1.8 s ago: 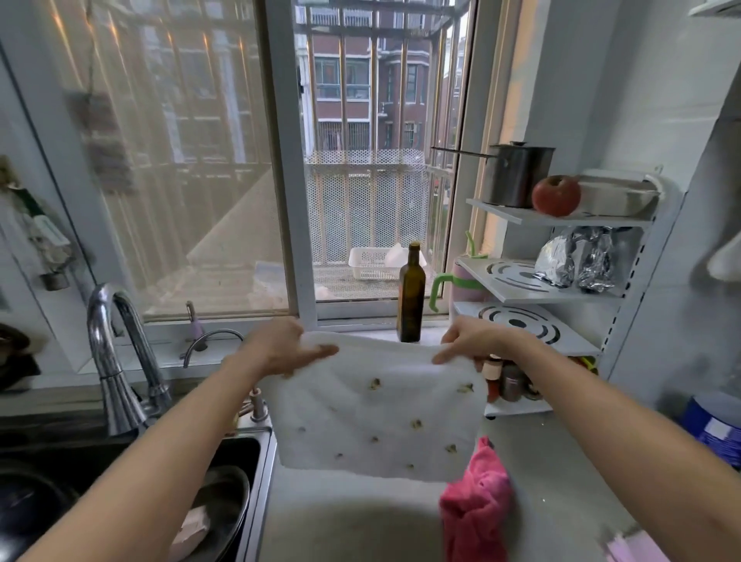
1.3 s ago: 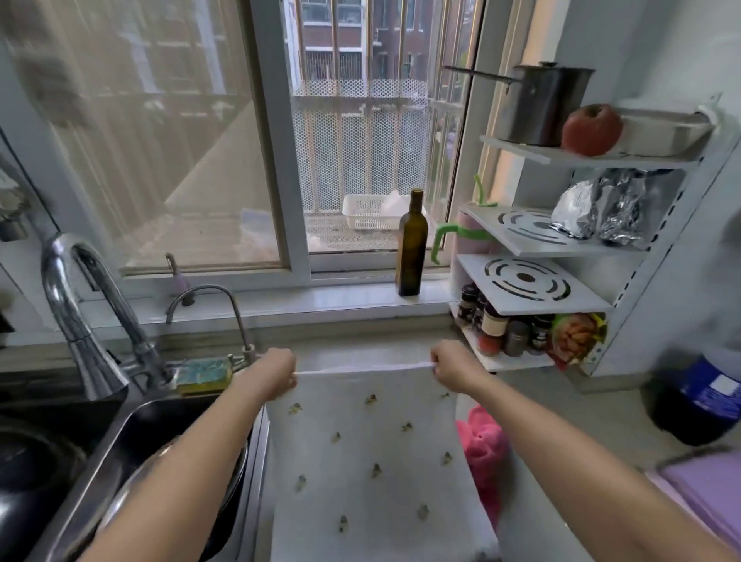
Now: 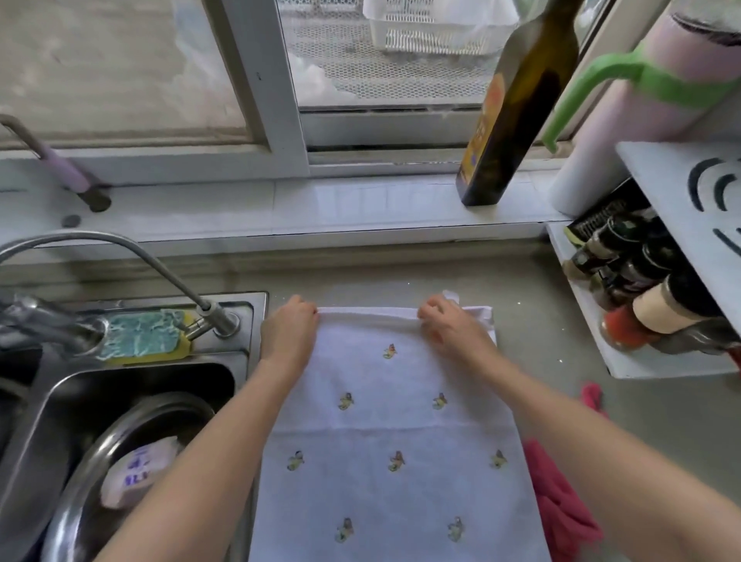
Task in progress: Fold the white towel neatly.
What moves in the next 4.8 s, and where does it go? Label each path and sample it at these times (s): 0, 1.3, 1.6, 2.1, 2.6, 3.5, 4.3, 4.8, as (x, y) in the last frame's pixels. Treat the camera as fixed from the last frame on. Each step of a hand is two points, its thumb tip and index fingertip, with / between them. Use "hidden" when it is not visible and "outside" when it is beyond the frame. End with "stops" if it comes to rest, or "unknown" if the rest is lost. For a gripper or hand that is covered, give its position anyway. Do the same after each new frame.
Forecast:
white embroidered towel: (394, 446) (374, 429) (377, 426) (391, 441) (386, 459) (397, 487) outside (402, 508)
red towel: (562, 492) (564, 475) (567, 514) (675, 513) stops
left hand: (314, 305)/(308, 316) (464, 441)/(452, 400) (463, 457)/(454, 403) (410, 517)/(398, 456) (325, 559)/(304, 502) outside outside (337, 444)/(338, 435)
right hand: (432, 329)/(422, 321) (529, 512)/(532, 449) (595, 530)/(587, 499) outside/(450, 501) outside/(375, 518) outside (527, 558)/(518, 533) (462, 436)/(456, 412)

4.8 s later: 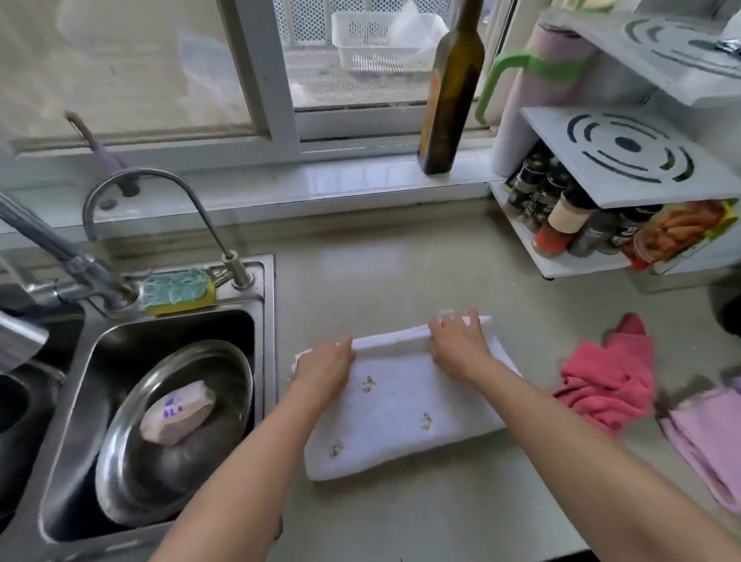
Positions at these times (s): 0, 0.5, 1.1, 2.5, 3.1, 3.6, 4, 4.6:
white embroidered towel: (399, 396) (405, 392) (413, 393) (402, 384) (400, 389) (423, 374) (421, 375) (370, 380)
left hand: (344, 351)/(344, 349) (344, 343)/(342, 340) (399, 323)/(391, 325) (377, 394)/(362, 363) (415, 334)/(400, 320) (436, 336)/(421, 327) (440, 351)/(447, 359) (291, 319)/(318, 336)
right hand: (440, 336)/(435, 324) (438, 328)/(436, 329) (466, 315)/(464, 315) (419, 390)/(414, 356) (480, 347)/(493, 351) (503, 343)/(514, 347) (501, 335)/(513, 341) (366, 356)/(375, 346)

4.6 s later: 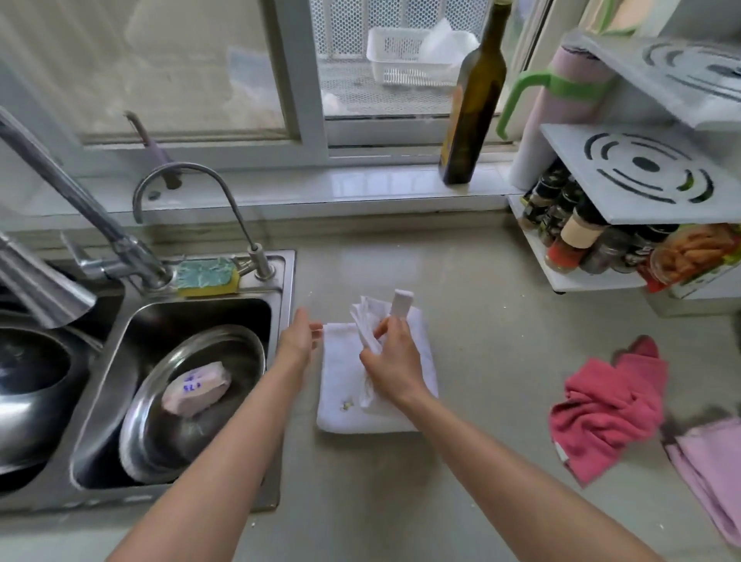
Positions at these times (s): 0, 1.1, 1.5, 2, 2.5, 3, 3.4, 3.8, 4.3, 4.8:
white embroidered towel: (370, 371) (381, 367) (379, 337) (399, 309) (422, 284) (399, 369) (384, 358) (385, 352) (390, 326) (398, 352)
left hand: (303, 308)/(327, 327) (368, 319)/(369, 309) (381, 286)/(383, 272) (393, 271)/(397, 253) (383, 247)/(386, 239) (365, 310)/(371, 327) (352, 309)/(354, 332) (350, 341)/(342, 355) (354, 311)/(352, 324) (366, 348)/(353, 353)
right hand: (369, 349)/(378, 339) (406, 294)/(406, 309) (417, 314)/(424, 301) (443, 326)/(431, 331) (461, 268)/(466, 262) (426, 313)/(438, 312) (395, 362)/(390, 328) (400, 358)/(401, 323) (436, 342)/(414, 311) (443, 403)/(421, 359)

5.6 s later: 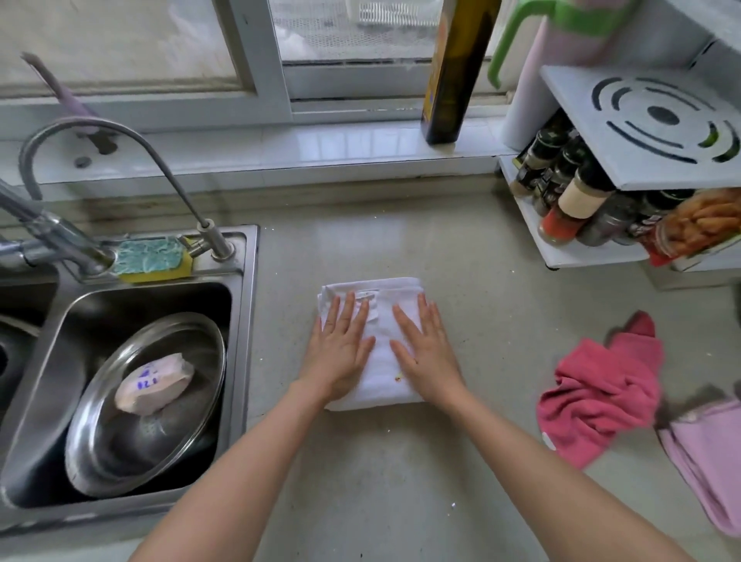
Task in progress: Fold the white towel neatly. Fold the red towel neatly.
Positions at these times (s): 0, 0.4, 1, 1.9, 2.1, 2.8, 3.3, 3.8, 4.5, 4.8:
white embroidered towel: (375, 343) (376, 347) (455, 342) (568, 373) (565, 375) (565, 366) stops
red towel: (602, 392) (602, 392) (615, 393) outside outside (531, 399) (355, 300) (338, 262) (348, 374) (350, 409)
left hand: (375, 336)/(361, 295) (357, 327)/(347, 336) (442, 326)/(435, 325) (555, 362)/(559, 365) (540, 330)/(519, 324) (427, 268)/(432, 280) (272, 173)/(289, 188) (246, 129)/(262, 134) (287, 380)/(279, 404) (282, 395)/(264, 421)
right hand: (388, 337)/(400, 300) (409, 361)/(427, 351) (551, 382)/(582, 354) outside outside (504, 306)/(501, 289) (499, 261)/(472, 275) (471, 172)/(452, 181) (461, 374)/(468, 395) (449, 399)/(457, 396)

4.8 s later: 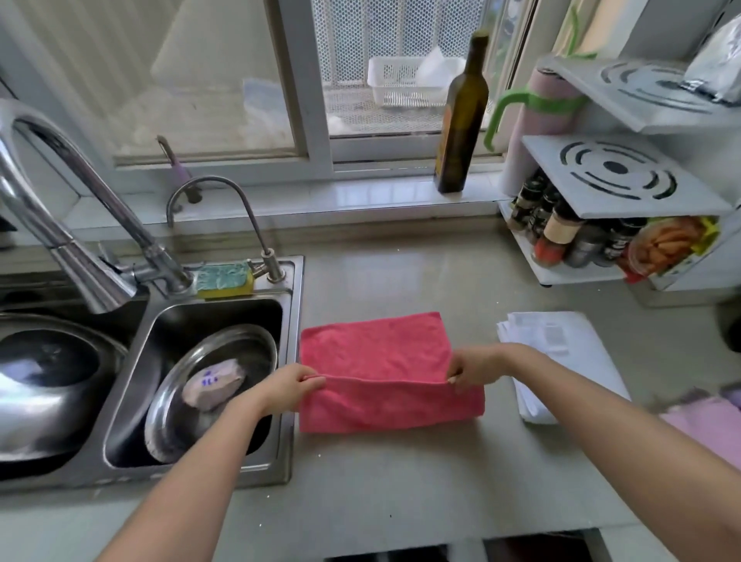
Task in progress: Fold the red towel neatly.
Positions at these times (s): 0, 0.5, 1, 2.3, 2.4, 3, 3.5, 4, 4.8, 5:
red towel: (384, 373) (377, 355) (380, 355) (378, 351) (378, 352) (382, 346) (412, 343) (422, 340) (417, 358) (429, 358)
left hand: (327, 379)/(314, 397) (313, 323)/(310, 338) (318, 322)/(318, 315) (312, 342)/(302, 345) (314, 342)/(299, 347) (324, 328)/(330, 337) (401, 328)/(406, 325) (433, 326)/(440, 325) (389, 324)/(376, 333) (398, 327)/(384, 330)
right hand: (461, 385)/(467, 378) (429, 311)/(438, 318) (430, 315)/(442, 307) (375, 350)/(376, 328) (374, 349)/(376, 326) (384, 336)/(391, 312) (438, 331)/(446, 333) (451, 310)/(439, 327) (434, 323)/(431, 334) (446, 326)/(448, 335)

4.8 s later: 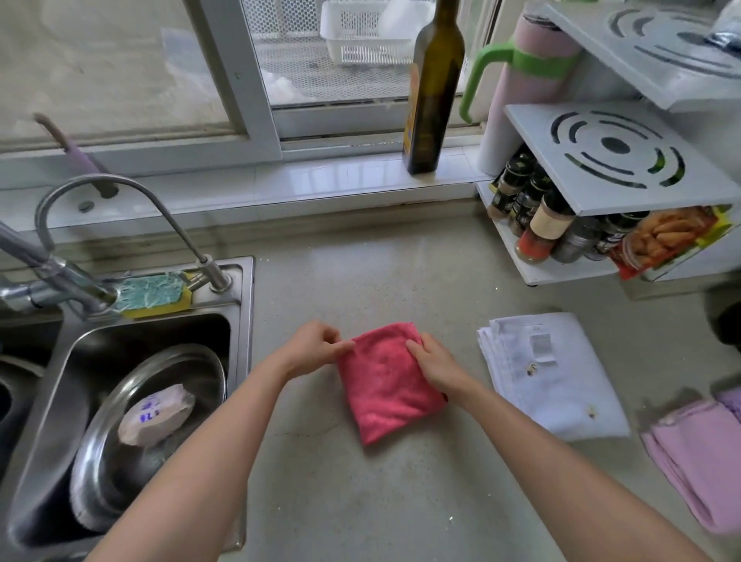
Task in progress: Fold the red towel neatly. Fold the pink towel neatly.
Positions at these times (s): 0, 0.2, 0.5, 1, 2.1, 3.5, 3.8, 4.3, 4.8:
red towel: (389, 380) (402, 388) (469, 428) (660, 538) outside (713, 461) (709, 461) outside outside
left hand: (354, 343)/(339, 356) (364, 353)/(346, 359) (438, 368)/(428, 364) (619, 441)/(618, 454) outside (704, 410)/(670, 406) (690, 408)/(669, 409) outside outside
right hand: (407, 337)/(404, 348) (420, 348)/(423, 355) (499, 416)/(490, 430) outside/(723, 500) outside outside outside outside outside

